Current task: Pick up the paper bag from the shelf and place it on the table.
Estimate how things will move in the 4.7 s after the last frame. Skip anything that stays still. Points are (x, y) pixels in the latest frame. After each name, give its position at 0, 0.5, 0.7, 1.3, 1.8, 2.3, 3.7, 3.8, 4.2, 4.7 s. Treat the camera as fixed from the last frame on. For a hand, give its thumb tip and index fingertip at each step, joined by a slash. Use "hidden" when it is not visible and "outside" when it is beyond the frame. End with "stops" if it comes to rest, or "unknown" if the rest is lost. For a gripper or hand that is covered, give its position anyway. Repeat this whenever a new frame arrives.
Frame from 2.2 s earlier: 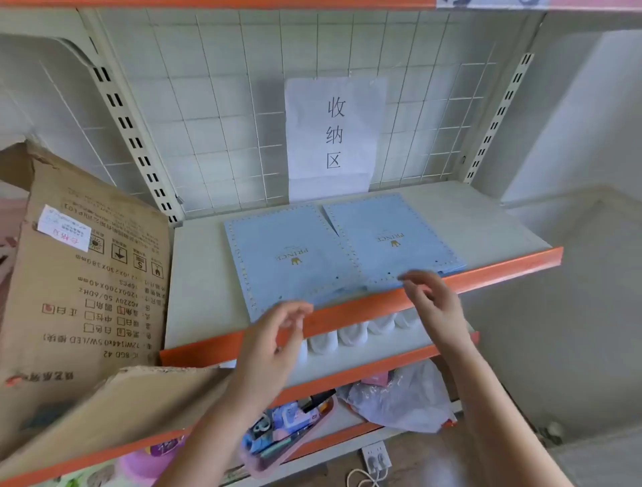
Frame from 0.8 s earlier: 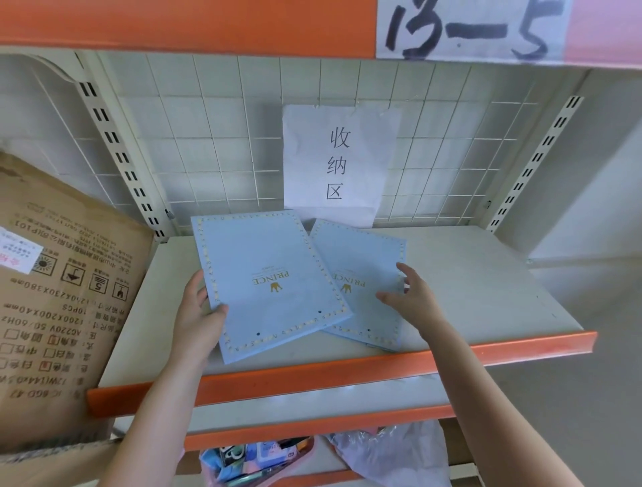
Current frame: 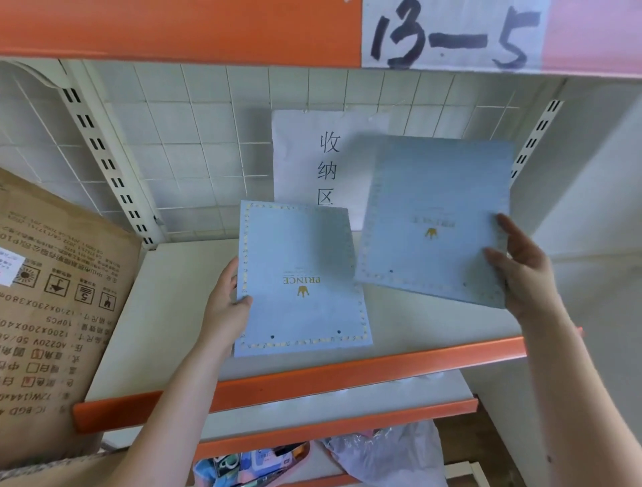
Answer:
light blue paper bag: (436, 219) (330, 270) (329, 268) (301, 417) hidden hidden hidden hidden hidden hidden
light blue paper bag: (301, 278) (268, 258) hidden hidden hidden hidden hidden hidden hidden hidden
left hand: (244, 297)/(240, 254) (262, 266)/(264, 247) (288, 294)/(268, 252) (264, 411)/(254, 326) outside unknown
right hand: (483, 252)/(496, 219) (369, 298)/(385, 256) (362, 300)/(378, 255) (346, 472)/(414, 431) unknown

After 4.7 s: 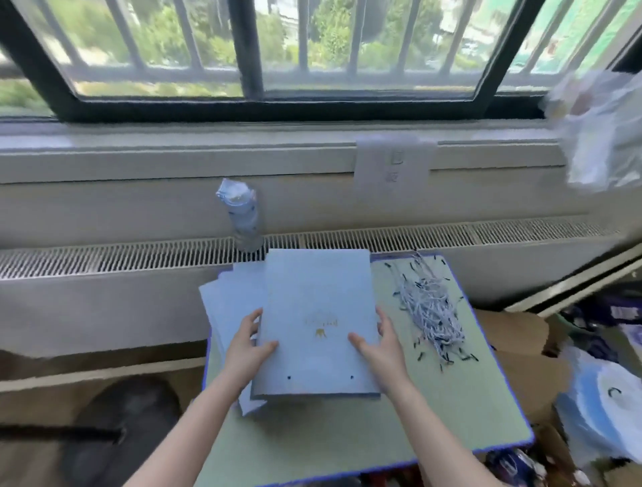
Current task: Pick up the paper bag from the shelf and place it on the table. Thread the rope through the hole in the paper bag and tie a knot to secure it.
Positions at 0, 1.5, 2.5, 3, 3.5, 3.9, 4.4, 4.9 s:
light blue paper bag: (318, 321) (382, 289) (400, 349) (360, 339) (365, 339) (366, 350) (368, 350) (369, 345)
white rope with black tips: hidden hidden hidden hidden hidden (426, 340) (426, 331) (396, 352)
left hand: (275, 343)/(263, 311) (344, 303)/(347, 278) (374, 383)/(370, 353) (335, 372)/(331, 347) (357, 396)/(341, 348) (338, 375)/(336, 350) (337, 372)/(340, 357) (348, 386)/(340, 381)
right hand: (350, 336)/(372, 306) (409, 308)/(419, 287) (425, 363)/(435, 337) (383, 348)/(395, 319) (391, 342)/(402, 317) (433, 349)/(412, 347) (407, 337)/(403, 334) (352, 369)/(346, 373)

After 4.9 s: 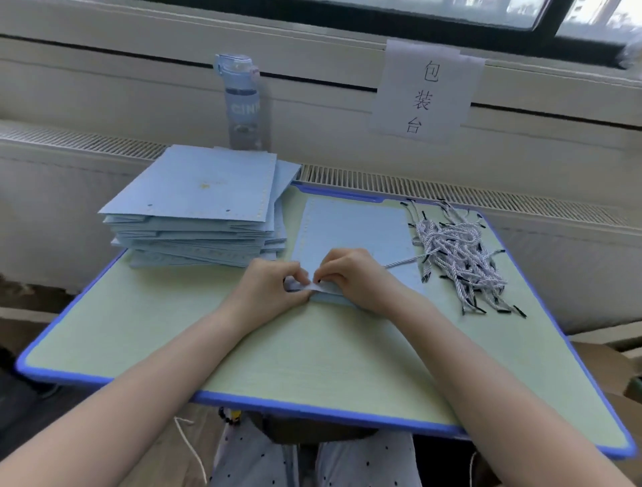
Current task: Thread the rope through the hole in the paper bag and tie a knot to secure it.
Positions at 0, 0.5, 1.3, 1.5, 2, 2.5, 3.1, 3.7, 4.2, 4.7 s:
white rope with black tips: (396, 264) (399, 267) (406, 267) (411, 265) (408, 264) (409, 263) (408, 262) (355, 256) (390, 235) (382, 248)
left hand: (314, 293)/(305, 288) (319, 289)/(310, 287) (317, 271)/(316, 271) (323, 249)/(327, 248) (320, 253)/(319, 252) (325, 255)/(319, 256) (328, 262)/(324, 260) (326, 257)/(323, 255) (311, 243)/(318, 241) (290, 254)/(316, 243)
right hand: (326, 279)/(317, 284) (329, 276)/(320, 280) (349, 266)/(326, 269) (359, 254)/(334, 256) (343, 252)/(330, 245) (327, 267)/(325, 269) (348, 256)/(332, 246) (358, 247)/(354, 251) (450, 221)/(450, 217) (450, 213)/(447, 211)

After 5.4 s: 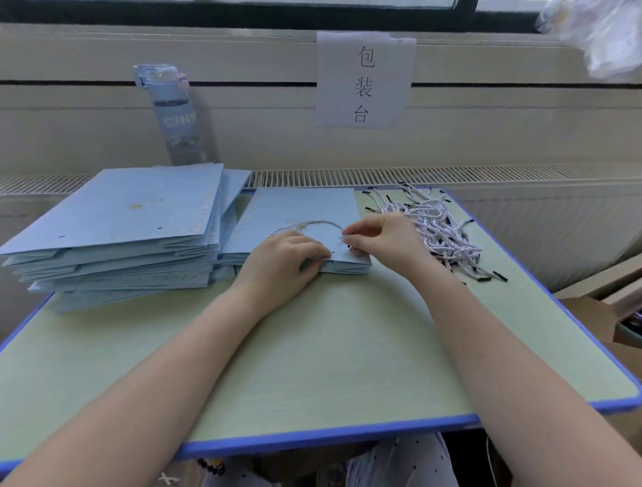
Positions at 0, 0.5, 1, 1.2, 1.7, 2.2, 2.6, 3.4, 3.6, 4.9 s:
light blue paper bag: (299, 219) (296, 221) (298, 224) (298, 219) (292, 215) (288, 214) (289, 215) (297, 217) (299, 217) (318, 152)
white rope with black tips: (313, 222) (311, 224) (313, 226) (316, 226) (330, 240) (326, 230) (328, 230) (327, 219) (326, 217) (307, 198)
left hand: (320, 259)/(327, 259) (313, 261)/(316, 259) (324, 245)/(311, 253) (316, 235)/(308, 242) (315, 226)/(314, 225) (326, 231)/(320, 226) (318, 227)/(320, 224) (313, 231)/(311, 230) (324, 273)/(324, 234) (313, 203)/(280, 159)
right hand: (346, 240)/(344, 236) (328, 249)/(335, 247) (334, 246)/(336, 245) (337, 217)/(330, 242) (341, 227)/(337, 233) (342, 214)/(336, 221) (344, 213)/(332, 214) (345, 214)/(339, 206) (345, 213)/(345, 203) (363, 191)/(356, 175)

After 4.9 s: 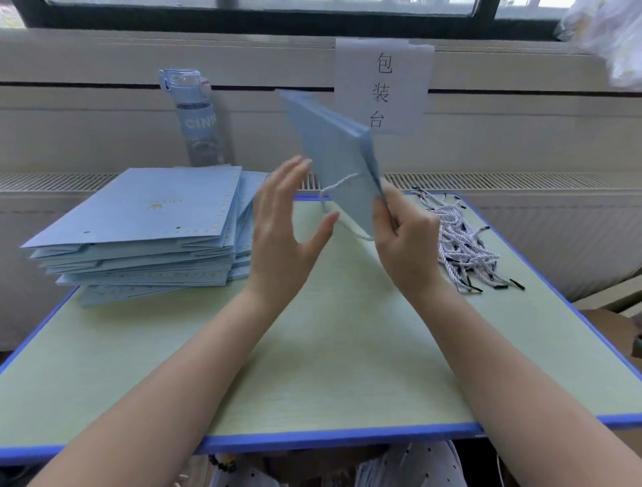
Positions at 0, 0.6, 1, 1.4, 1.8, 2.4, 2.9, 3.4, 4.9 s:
light blue paper bag: (339, 156) (316, 220) (345, 227) (343, 226) (334, 224) (338, 226) (339, 226) (341, 225) (334, 217)
white rope with black tips: hidden hidden hidden (425, 244) (419, 233) (338, 244) (327, 257) (332, 254) (353, 214)
left hand: (334, 206)/(303, 162) (335, 261)/(337, 221) (316, 249)/(316, 248) (305, 245)/(300, 251) (306, 247)/(300, 251) (308, 263)/(313, 263) (311, 265)/(307, 267) (318, 249)/(322, 251) (303, 225)/(309, 224)
right hand: (382, 195)/(376, 179) (335, 277)/(333, 257) (351, 249)/(351, 253) (433, 250)/(414, 246) (416, 240)/(397, 231) (342, 244)/(329, 239) (339, 252)/(324, 255) (365, 249)/(325, 246) (335, 237)/(338, 241)

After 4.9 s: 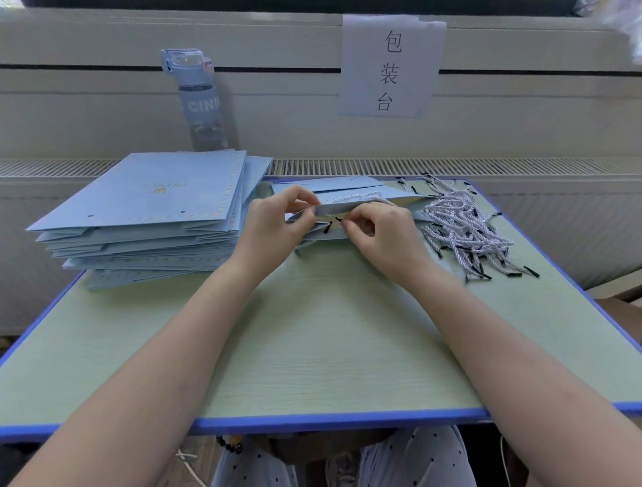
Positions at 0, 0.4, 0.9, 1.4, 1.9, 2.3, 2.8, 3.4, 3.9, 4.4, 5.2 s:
light blue paper bag: (341, 201) (338, 205) (335, 205) (331, 205) (324, 209) (320, 210) (320, 214) (321, 213) (317, 211) (315, 201) (319, 213)
white rope with black tips: (361, 198) (349, 209) (368, 193) (387, 192) (352, 210) (346, 213) (345, 217) (346, 217) (346, 214) (354, 207) (336, 212)
left hand: (309, 209)/(315, 208) (300, 211)/(313, 211) (271, 219)/(298, 206) (267, 227)/(290, 207) (343, 245)/(344, 237) (345, 243)/(341, 253) (349, 247)/(349, 253) (348, 240)/(351, 243) (341, 224)/(343, 221) (327, 210)/(330, 203) (336, 231)/(345, 236)
right hand: (342, 221)/(345, 226) (370, 227)/(370, 224) (436, 169)/(421, 176) (479, 163)/(463, 168) (381, 203)/(377, 212) (365, 226)/(371, 238) (357, 237)/(359, 236) (364, 219)/(367, 235) (370, 209)/(367, 228) (353, 207)/(367, 206) (383, 232)/(349, 228)

